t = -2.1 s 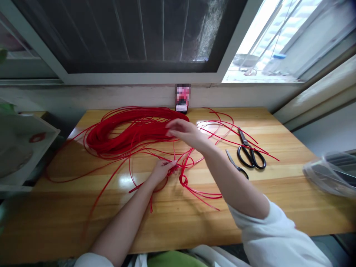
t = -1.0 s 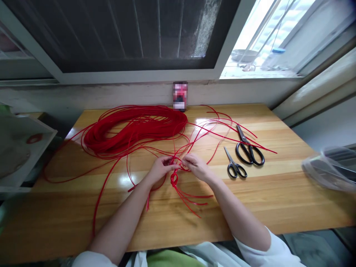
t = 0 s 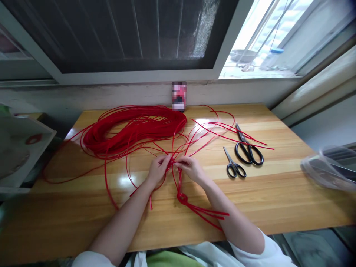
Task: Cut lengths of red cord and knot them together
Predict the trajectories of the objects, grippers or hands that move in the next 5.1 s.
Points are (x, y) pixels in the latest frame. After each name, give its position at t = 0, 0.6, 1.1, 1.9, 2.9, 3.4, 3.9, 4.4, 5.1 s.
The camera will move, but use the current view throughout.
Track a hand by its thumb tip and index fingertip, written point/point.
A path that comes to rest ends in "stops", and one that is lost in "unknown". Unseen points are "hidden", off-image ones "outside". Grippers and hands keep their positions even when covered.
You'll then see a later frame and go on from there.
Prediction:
left hand: (170, 156)/(174, 161) (166, 156)/(169, 162) (170, 159)/(168, 166) (173, 159)/(171, 167) (174, 160)/(173, 159) (173, 161)/(173, 159) (174, 162)/(174, 160) (174, 164)/(174, 161) (173, 157)/(172, 160)
right hand: (175, 164)/(175, 165) (172, 172)/(172, 171) (169, 170)/(172, 170) (173, 166)/(174, 167) (174, 164)/(176, 167) (174, 164)/(175, 163) (174, 163)/(174, 160) (173, 161)/(174, 160) (174, 160)/(176, 162)

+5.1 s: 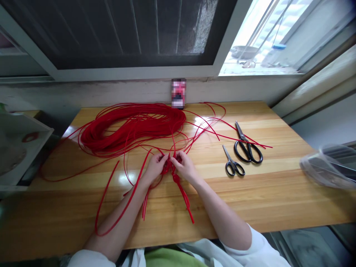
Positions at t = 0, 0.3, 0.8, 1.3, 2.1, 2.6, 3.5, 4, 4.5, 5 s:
left hand: (171, 155)/(170, 159) (172, 155)/(171, 158) (172, 156)/(170, 159) (171, 156)/(170, 158) (174, 165)/(171, 157) (174, 155)/(171, 159) stops

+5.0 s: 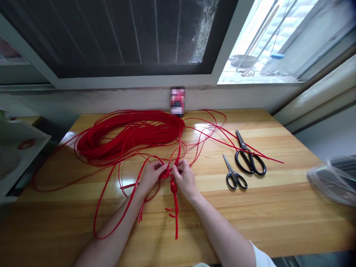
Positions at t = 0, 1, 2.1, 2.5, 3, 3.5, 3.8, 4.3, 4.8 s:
left hand: (169, 166)/(167, 168) (170, 166)/(168, 167) (170, 171)/(168, 168) (172, 174)/(170, 171) (172, 176)/(172, 172) (170, 171)/(171, 170) (170, 169)/(167, 172) (171, 170)/(167, 173) (173, 172)/(171, 173)
right hand: (174, 165)/(177, 167) (174, 165)/(177, 165) (174, 166)/(173, 167) (174, 167)/(171, 167) (172, 169)/(166, 164) (173, 169)/(168, 166) (172, 173)/(169, 166) (173, 175)/(168, 166) (172, 168)/(170, 168)

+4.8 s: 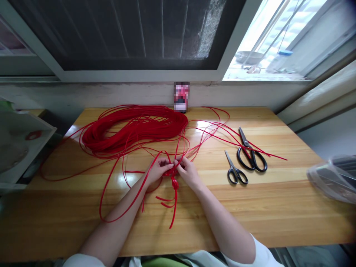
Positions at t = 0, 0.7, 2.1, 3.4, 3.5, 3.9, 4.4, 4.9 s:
left hand: (176, 165)/(174, 167) (175, 164)/(173, 162) (173, 166)/(174, 167) (174, 165)/(173, 161) (174, 165)/(174, 160) (174, 164)/(174, 158) (175, 160)/(175, 161) (171, 158)/(167, 161)
right hand: (175, 162)/(173, 162) (179, 159)/(182, 159) (175, 163)/(175, 162) (176, 161)/(176, 160) (176, 161)/(175, 159) (174, 163)/(176, 158) (172, 167)/(172, 164) (200, 153)/(206, 155)

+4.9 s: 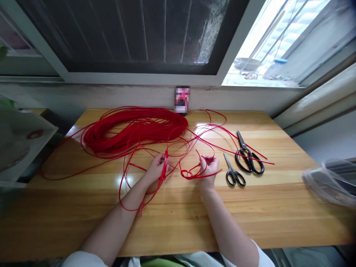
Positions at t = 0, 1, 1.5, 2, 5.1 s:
left hand: (171, 159)/(167, 162) (173, 165)/(172, 165) (173, 168)/(168, 171) (171, 166)/(166, 169) (174, 173)/(172, 165)
right hand: (200, 155)/(206, 156) (167, 163)/(173, 159) (271, 85)/(255, 88) (215, 128)/(227, 124) (198, 79)/(194, 87)

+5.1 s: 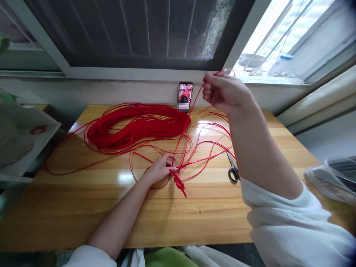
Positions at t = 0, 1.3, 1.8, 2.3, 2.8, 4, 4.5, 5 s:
right hand: (205, 74)/(200, 83) (183, 152)/(173, 149) (179, 113)/(183, 108) (180, 108)/(186, 97) (191, 135)/(189, 135) (178, 162)/(182, 171) (179, 161)/(180, 166) (179, 161)/(183, 165)

